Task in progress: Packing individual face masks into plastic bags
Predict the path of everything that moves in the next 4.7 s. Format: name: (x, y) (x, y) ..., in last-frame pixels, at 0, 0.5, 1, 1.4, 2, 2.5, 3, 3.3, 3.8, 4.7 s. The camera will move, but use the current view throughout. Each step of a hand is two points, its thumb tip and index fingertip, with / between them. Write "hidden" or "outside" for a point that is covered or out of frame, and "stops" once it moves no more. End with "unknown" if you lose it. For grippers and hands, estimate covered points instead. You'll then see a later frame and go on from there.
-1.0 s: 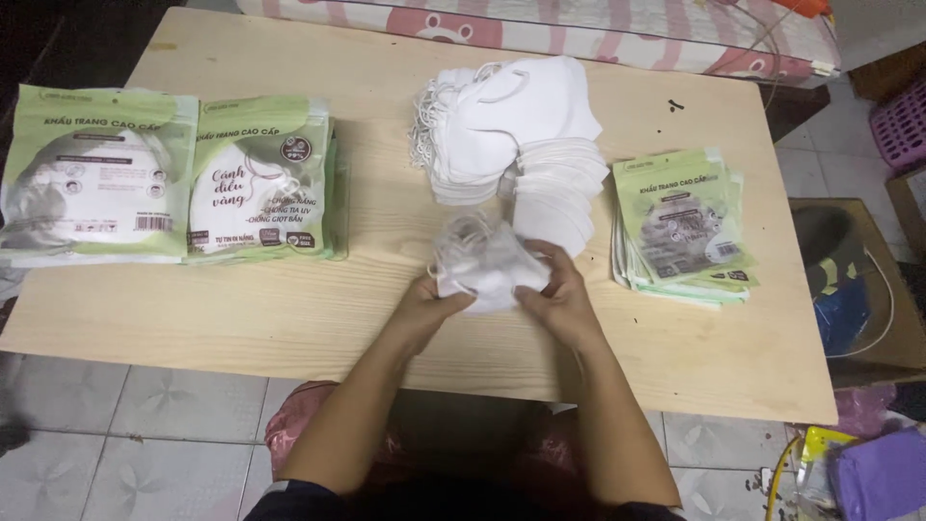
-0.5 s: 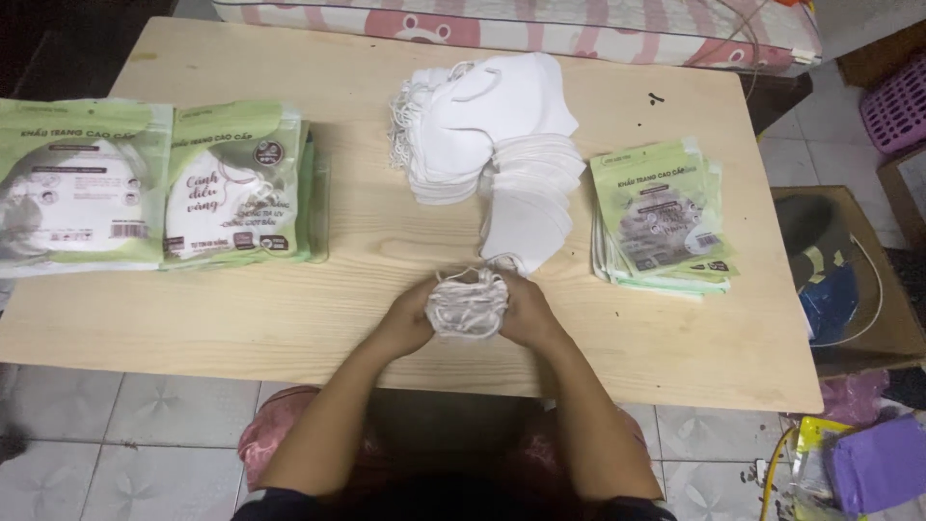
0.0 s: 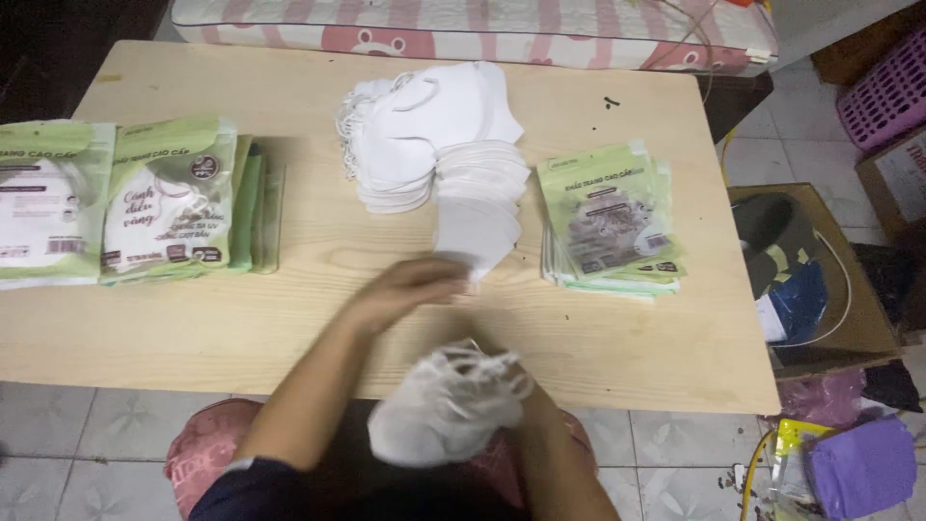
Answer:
bunch of white face masks: (446, 407) (517, 444) (524, 439) (507, 434) (522, 346) (489, 341) (453, 337) (407, 328) (403, 334) (380, 345)
green printed plastic mask bag: (609, 211) (604, 212) (542, 195) (360, 364) (366, 331) (346, 310) (352, 310) (354, 319) (325, 323) (334, 305)
left hand: (454, 280)/(465, 266) (597, 198)/(563, 197) (526, 192)/(524, 170) (364, 306)/(399, 284) (411, 356)/(382, 309) (381, 340)/(383, 313) (387, 336)/(385, 321) (379, 328)/(380, 325) (344, 331)/(340, 297) (374, 350)/(365, 320)
right hand: (452, 364)/(446, 328) (529, 378)/(524, 344) (595, 430)/(589, 396) (534, 366)/(528, 336) (516, 362)/(510, 335) (488, 348)/(492, 313) (456, 351)/(464, 327) (397, 340)/(407, 320) (395, 347)/(407, 324) (384, 362)/(385, 338)

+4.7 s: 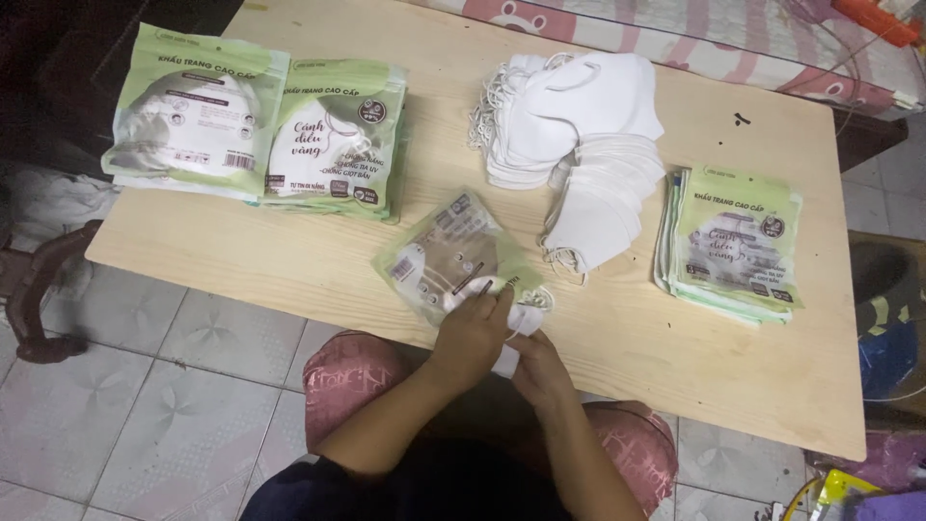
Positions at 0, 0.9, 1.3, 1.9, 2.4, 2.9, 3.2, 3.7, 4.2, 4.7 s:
bunch of white face masks: (495, 314) (474, 301) (504, 298) (483, 311) (513, 355) (505, 351) (522, 337) (529, 328) (505, 297) (511, 310)
green printed plastic mask bag: (456, 268) (483, 294) (517, 321) (496, 300) (520, 338) (510, 336) (528, 318) (540, 305) (516, 280) (529, 310)
left hand: (510, 317)/(511, 287) (530, 330)/(530, 303) (532, 329)/(516, 295) (463, 290)/(456, 276) (457, 312)/(460, 283) (469, 289)/(483, 293) (477, 304)/(486, 295) (459, 307)/(473, 309) (503, 324)/(501, 299) (494, 349)/(506, 323)
right hand: (499, 330)/(498, 309) (506, 320)/(507, 300) (528, 309)/(536, 291) (591, 286)/(598, 277) (558, 328)/(568, 305) (561, 311)/(558, 304) (582, 298)/(579, 294) (607, 280)/(599, 270) (602, 280)/(593, 262) (561, 314)/(571, 297)

